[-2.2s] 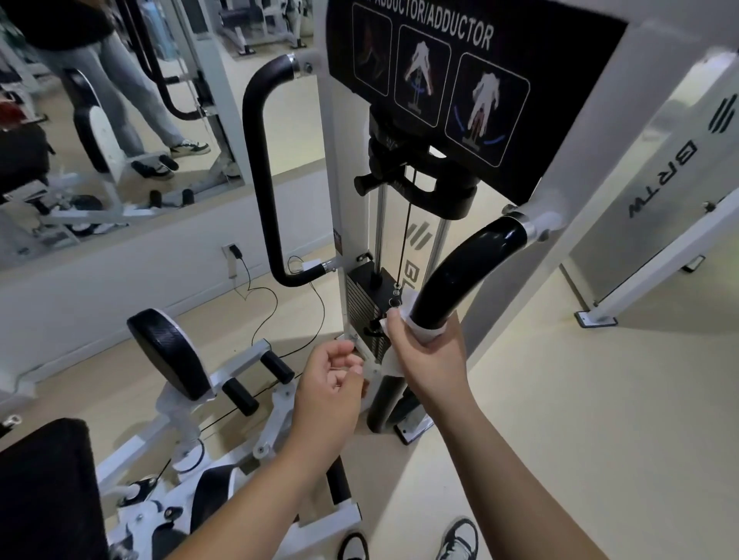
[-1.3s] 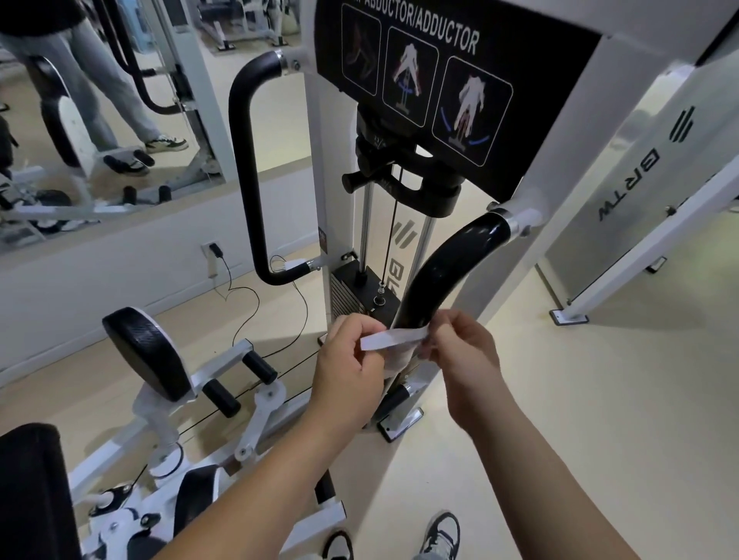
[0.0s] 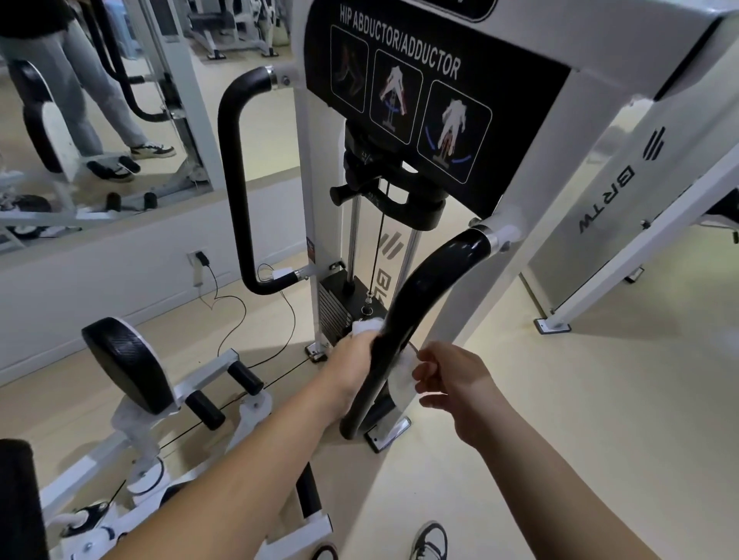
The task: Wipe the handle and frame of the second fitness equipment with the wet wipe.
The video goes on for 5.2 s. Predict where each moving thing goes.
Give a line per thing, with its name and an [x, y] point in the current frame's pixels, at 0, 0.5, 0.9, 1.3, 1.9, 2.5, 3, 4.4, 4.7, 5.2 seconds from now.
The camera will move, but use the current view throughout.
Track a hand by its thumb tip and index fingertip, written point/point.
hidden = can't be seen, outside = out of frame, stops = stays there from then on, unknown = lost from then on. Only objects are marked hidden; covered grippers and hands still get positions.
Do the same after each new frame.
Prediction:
white wet wipe: [396, 366] [417, 348] [423, 334] [422, 333] [359, 360] [420, 443] [411, 430] [366, 364] [353, 384] [362, 365]
left hand: [398, 337]/[407, 352] [386, 306]/[412, 327] [381, 301]/[407, 323] [381, 300]/[412, 312] [365, 349]/[383, 349] [400, 423]/[419, 411] [375, 429]/[382, 434] [330, 415]/[341, 417] [335, 416]/[345, 410] [343, 402]/[352, 399]
right hand: [426, 355]/[418, 361] [419, 361]/[407, 368] [424, 364]/[415, 368] [429, 367]/[416, 376] [433, 391]/[415, 400] [430, 399]/[423, 400] [436, 398]/[423, 406] [374, 396]/[369, 378] [361, 412]/[350, 399] [378, 397]/[359, 369]

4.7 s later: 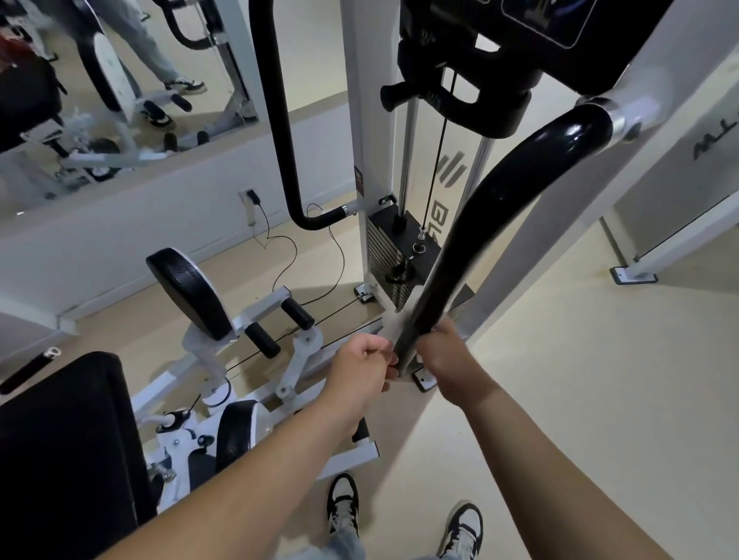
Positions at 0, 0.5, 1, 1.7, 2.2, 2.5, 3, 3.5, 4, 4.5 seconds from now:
white wet wipe: [403, 319] [414, 298] [433, 271] [427, 285] [408, 299] [401, 316] [432, 418] [465, 460] [436, 321] [422, 364]
left hand: [383, 351]/[394, 346] [392, 338]/[402, 335] [394, 334]/[401, 326] [392, 339]/[403, 331] [380, 365]/[388, 357] [365, 372]/[377, 365] [423, 410]/[401, 401] [446, 421]/[436, 433] [400, 313]/[416, 298] [389, 354]/[410, 343]
right hand: [412, 349]/[400, 335] [432, 334]/[411, 302] [440, 305]/[434, 271] [445, 316]/[423, 292] [419, 336]/[408, 320] [419, 339]/[404, 316] [447, 419]/[426, 410] [480, 405]/[475, 409] [439, 349]/[434, 352] [418, 349]/[423, 359]

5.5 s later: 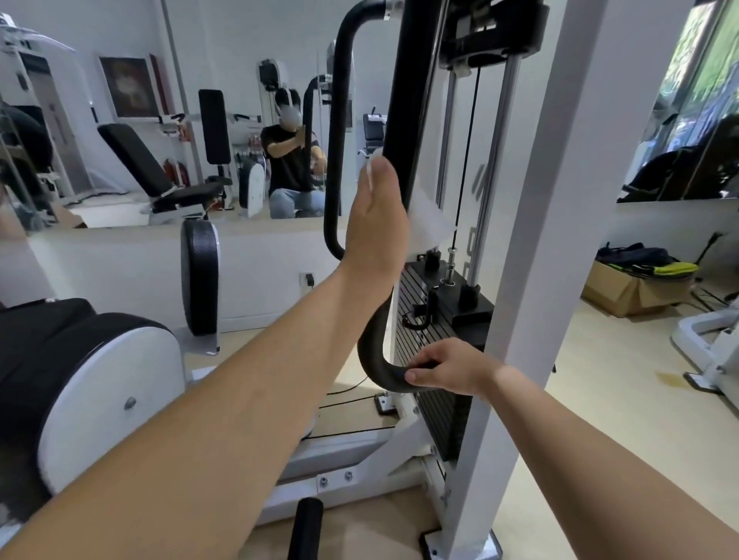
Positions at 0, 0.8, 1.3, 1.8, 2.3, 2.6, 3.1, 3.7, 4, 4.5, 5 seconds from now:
white wet wipe: [420, 219] [398, 353] [416, 270] [375, 246] [410, 130] [368, 323] [371, 317] [374, 300] [373, 311] [372, 328] [374, 377]
left hand: [380, 161]/[383, 155] [356, 304]/[388, 321] [376, 231]/[387, 217] [399, 259]/[371, 230] [426, 184]/[424, 123] [377, 365]/[368, 357] [383, 358]/[369, 358] [387, 339]/[371, 332] unknown
right hand: [405, 375]/[406, 377] [405, 375]/[408, 376] [405, 375]/[406, 375] [406, 377]/[405, 376] [404, 376]/[403, 375] [405, 375]/[405, 375] [404, 376]/[404, 375] [423, 411]/[441, 380] [431, 398]/[438, 374] [433, 408]/[436, 370] [439, 402]/[433, 368]

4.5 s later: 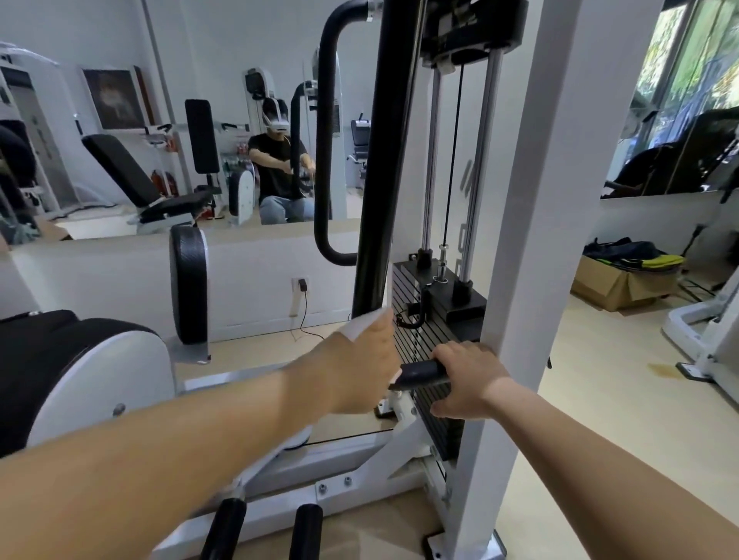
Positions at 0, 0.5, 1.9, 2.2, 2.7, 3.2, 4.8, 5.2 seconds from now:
white wet wipe: [365, 326] [369, 375] [443, 401] [426, 363] [426, 355] [423, 366] [429, 387] [348, 341]
left hand: [388, 361]/[374, 348] [407, 392]/[401, 374] [455, 349]/[454, 352] [446, 379]/[426, 371] [439, 385]/[427, 366] [457, 353]/[444, 360] [413, 368]/[424, 351] [335, 336]/[362, 316]
right hand: [430, 405]/[431, 367] [435, 399]/[428, 364] [482, 330]/[557, 304] [482, 330]/[558, 306] [481, 329]/[557, 307] [479, 329]/[557, 305] [487, 406]/[469, 355] [485, 416]/[466, 356]

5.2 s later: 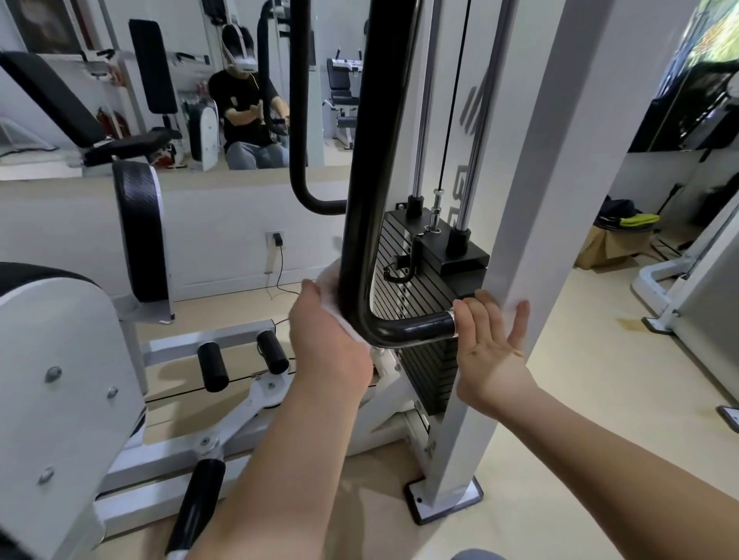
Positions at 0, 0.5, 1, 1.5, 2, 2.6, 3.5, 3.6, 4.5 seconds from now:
white wet wipe: [335, 294] [401, 351] [413, 356] [377, 256] [446, 360] [433, 308] [431, 360] [434, 359] [453, 326]
left hand: [320, 290]/[351, 266] [380, 305]/[379, 302] [393, 335]/[408, 326] [422, 307]/[419, 260] [450, 310]/[446, 302] [467, 333]/[441, 328] [450, 297]/[445, 329] [440, 316]/[440, 334] [442, 356]/[466, 314]
right hand: [483, 375]/[464, 312] [476, 381]/[465, 317] [463, 370]/[459, 313] [472, 344]/[471, 312] [483, 291]/[559, 282] stops

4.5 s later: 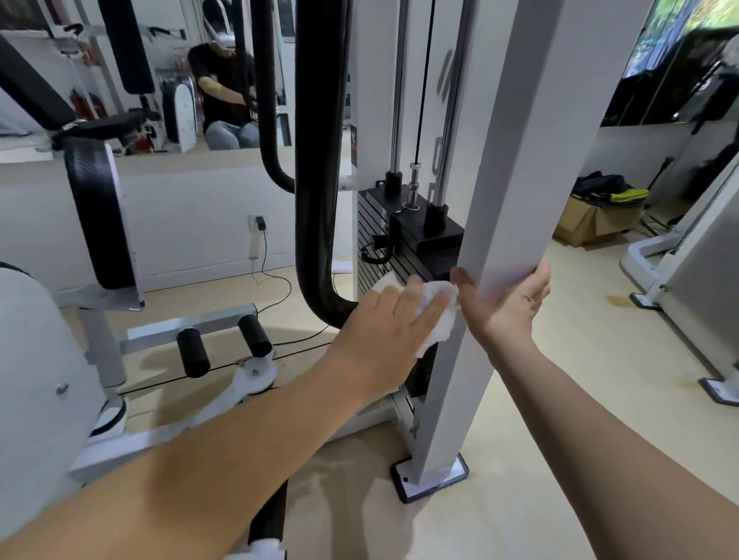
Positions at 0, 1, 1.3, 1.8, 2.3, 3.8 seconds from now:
white wet wipe: [425, 306] [372, 279] [364, 316] [372, 293] [360, 296] [288, 220]
left hand: [413, 338]/[439, 293] [359, 261]/[380, 319] [333, 303]/[354, 298] [338, 296]/[363, 287] [304, 285]/[335, 287] [293, 181]/[338, 242]
right hand: [456, 272]/[537, 259] [515, 254]/[491, 269] [429, 248]/[416, 264] [428, 272]/[423, 305] [397, 277]/[382, 286] [383, 211]/[360, 213]

